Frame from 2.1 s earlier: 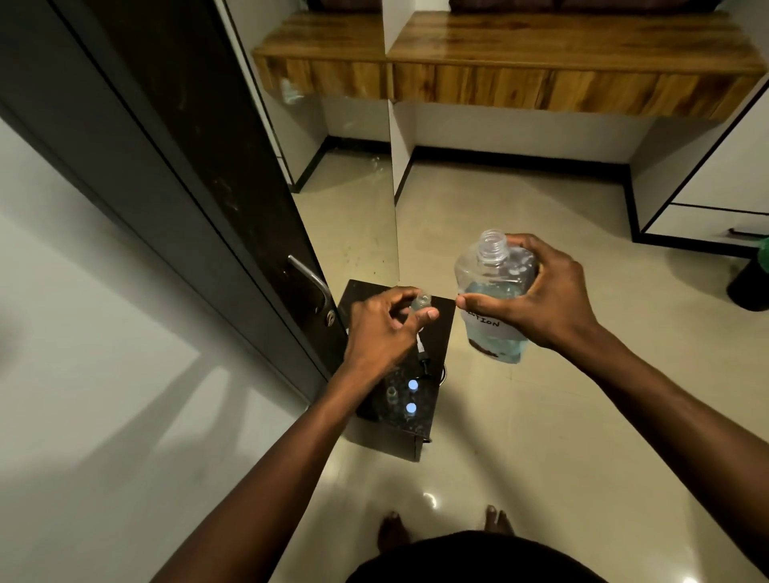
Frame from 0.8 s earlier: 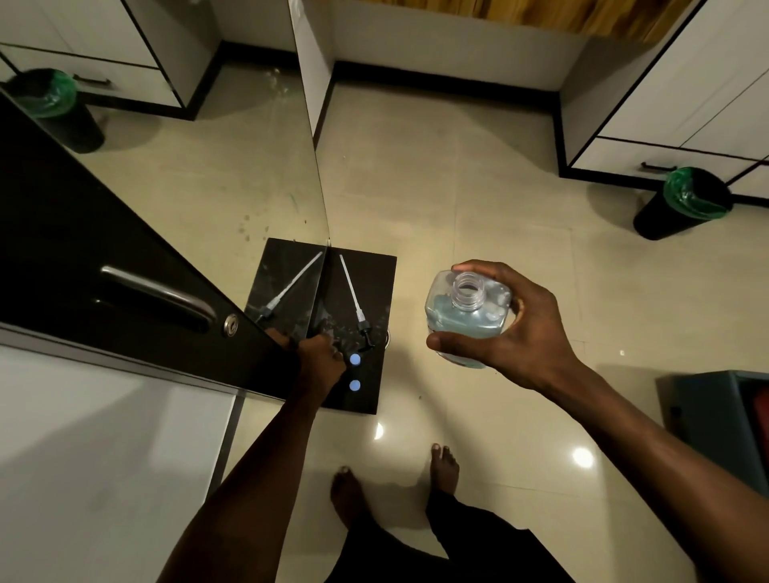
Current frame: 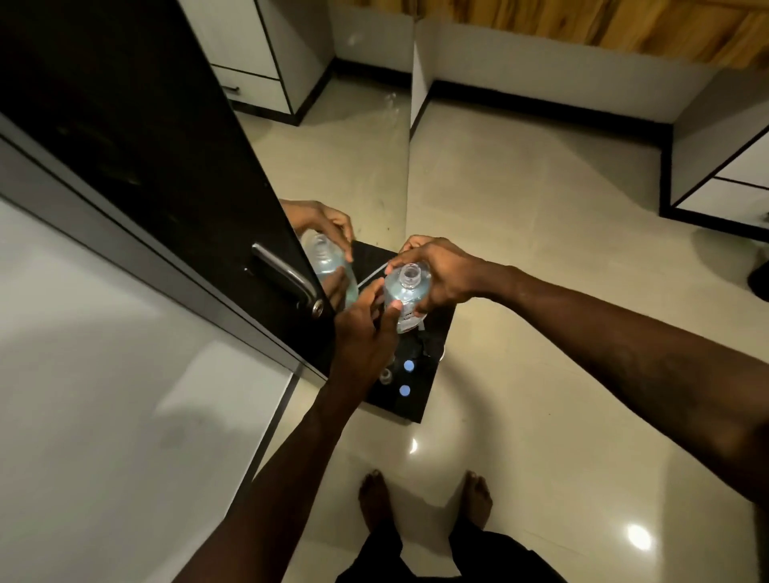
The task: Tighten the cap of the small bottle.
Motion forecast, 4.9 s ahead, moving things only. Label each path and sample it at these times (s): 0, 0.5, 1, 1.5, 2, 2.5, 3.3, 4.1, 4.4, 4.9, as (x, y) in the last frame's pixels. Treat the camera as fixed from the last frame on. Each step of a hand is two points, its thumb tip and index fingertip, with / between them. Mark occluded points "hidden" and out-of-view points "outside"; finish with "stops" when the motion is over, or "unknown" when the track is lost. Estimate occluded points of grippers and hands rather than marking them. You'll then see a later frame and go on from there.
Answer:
large clear labeled bottle: (408, 296) (399, 311) (394, 309) stops
small clear bottle: (386, 376) (386, 376) (386, 376) (386, 376) (389, 376) (398, 382) (425, 367) (426, 344) (417, 351) (412, 352)
small blue cap: (405, 391) (405, 391) (405, 391) (405, 391) (405, 392) (411, 369) (435, 361) (432, 328) (430, 337) (419, 343)
left hand: (391, 301)/(380, 282) (396, 332)/(391, 315) (389, 332)/(381, 307) (386, 394)/(373, 377) (396, 373)/(393, 372) (409, 383)/(401, 386) (440, 375)/(433, 370) (441, 349)/(425, 348) (428, 349)/(420, 344) (428, 346)/(410, 344)
right hand: (416, 315)/(391, 276) (403, 319)/(383, 301) (417, 312)/(384, 282) (419, 385)/(418, 380) (412, 398)/(406, 393) (414, 373)/(411, 371) (442, 364)/(435, 359) (441, 348)/(423, 333) (421, 338)/(451, 348) (440, 358)/(417, 348)

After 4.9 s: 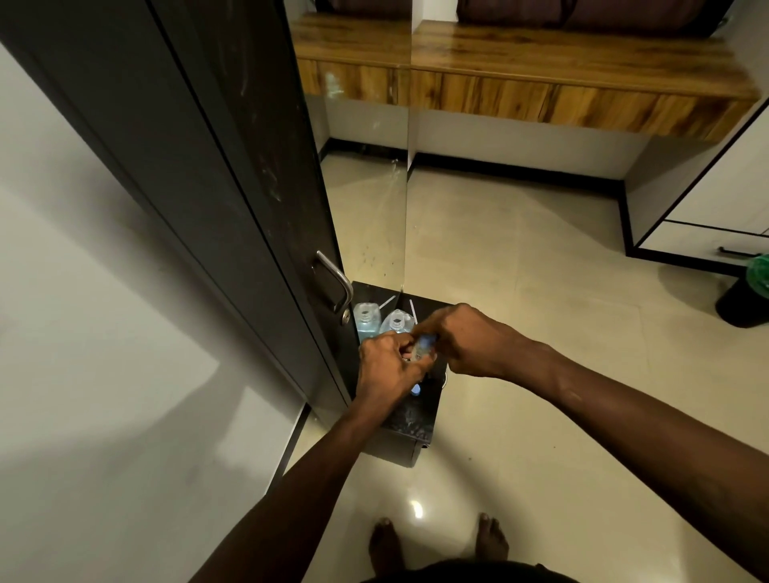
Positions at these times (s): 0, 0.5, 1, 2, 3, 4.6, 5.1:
small clear bottle: (396, 376) (396, 376) (396, 376) (395, 376) (428, 332) (431, 321) (405, 366)
small clear bottle: (421, 352) (398, 375) (389, 393) hidden hidden (390, 396) (390, 396)
small blue cap: (427, 341) (406, 362) (390, 388) hidden hidden (390, 389) (390, 389)
small blue cap: (416, 389) (416, 389) (416, 389) (413, 392) (438, 320) (438, 308) (410, 355)
left hand: (433, 346)/(418, 348) (408, 372)/(403, 377) (395, 390)/(395, 394) (397, 383)/(393, 377) (440, 332)/(422, 333) (442, 328)/(429, 326) (397, 371)/(393, 367)
right hand: (444, 351)/(424, 348) (401, 376)/(405, 374) (430, 399)/(423, 390) (414, 394)/(412, 387) (447, 323)/(426, 310) (449, 315)/(429, 313) (421, 367)/(407, 362)

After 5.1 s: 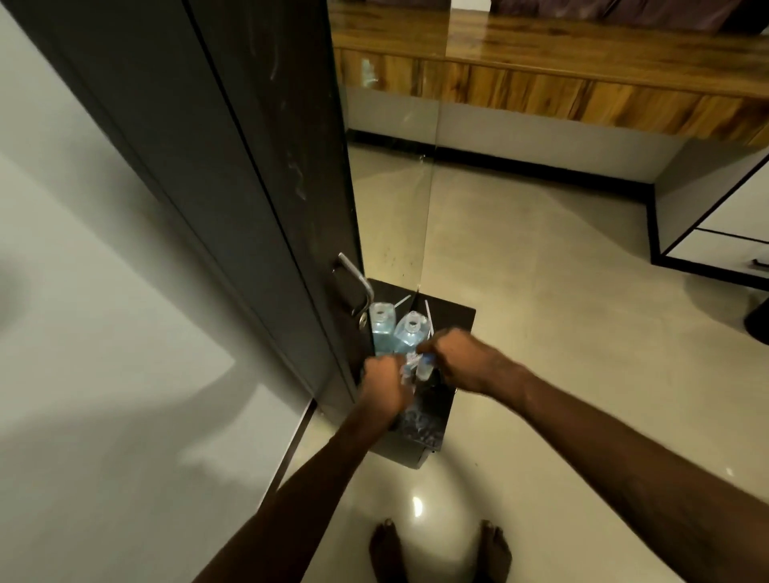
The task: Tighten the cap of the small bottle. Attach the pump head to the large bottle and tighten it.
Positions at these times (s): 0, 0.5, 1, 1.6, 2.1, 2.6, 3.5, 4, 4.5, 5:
large clear labeled bottle: (411, 333) (411, 333) (411, 333) (421, 317) (422, 317) (428, 321) (495, 269) (544, 268) (541, 276) (547, 280)
black pump head with tube: (430, 322) (430, 322) (430, 322) (430, 322) (445, 315) (473, 301) (613, 206) (766, 34) (756, 55) (759, 36)
small clear bottle: (424, 370) (414, 379) (406, 378) hidden hidden hidden (411, 385) stops
small blue cap: (429, 358) (416, 372) (408, 374) hidden hidden hidden (411, 379) stops
left hand: (414, 373)/(410, 368) (405, 395)/(405, 393) (399, 374)/(400, 385) (436, 349)/(404, 320) (433, 343)/(404, 321) (440, 337)/(412, 324) (506, 271)/(475, 236) (540, 272)/(526, 226) (545, 277)/(524, 223) (547, 277)/(525, 223)
right hand: (439, 371)/(425, 365) (421, 389)/(414, 383) (406, 386)/(403, 380) (437, 366)/(426, 351) (442, 367)/(435, 358) (488, 354)/(457, 347) (561, 249)/(546, 222) (747, 25)/outside (723, 51)/outside (750, 15)/outside

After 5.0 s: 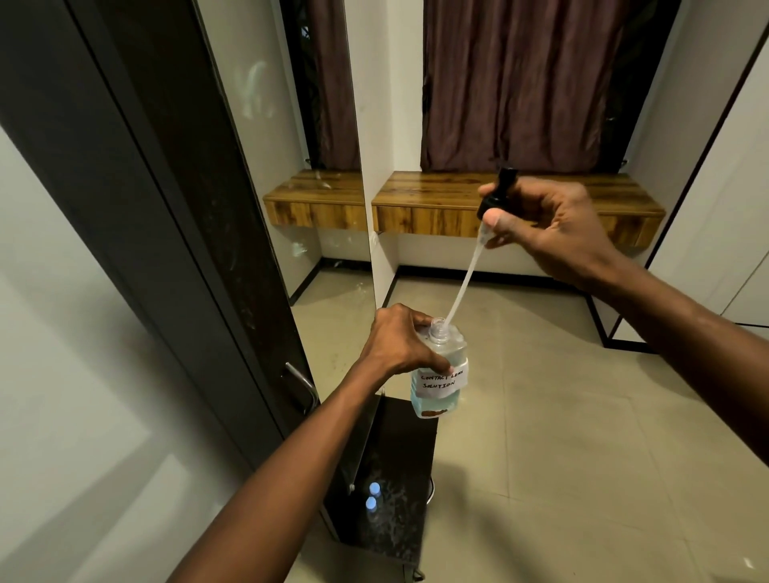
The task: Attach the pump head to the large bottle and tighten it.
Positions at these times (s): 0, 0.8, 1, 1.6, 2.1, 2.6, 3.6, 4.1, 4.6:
large clear labeled bottle: (439, 371) (444, 366) (442, 365) (441, 362) (430, 365) (422, 367) (390, 390) (379, 420) (378, 436)
black pump head with tube: (485, 231) (450, 286) (445, 282) (444, 288) (437, 292) (419, 290) (381, 343) (377, 399) (377, 415)
left hand: (451, 370)/(432, 330) (460, 348)/(437, 313) (454, 346)/(438, 322) (457, 345)/(436, 314) (446, 347)/(423, 324) (438, 342)/(414, 327) (392, 366)/(370, 353) (381, 415)/(372, 418) (379, 438)/(375, 436)
right hand: (491, 216)/(485, 193) (430, 317)/(456, 288) (424, 306)/(441, 258) (432, 310)/(428, 247) (417, 315)/(425, 267) (398, 313)/(418, 279) (383, 358)/(369, 338) (385, 411)/(369, 402) (381, 429)/(366, 416)

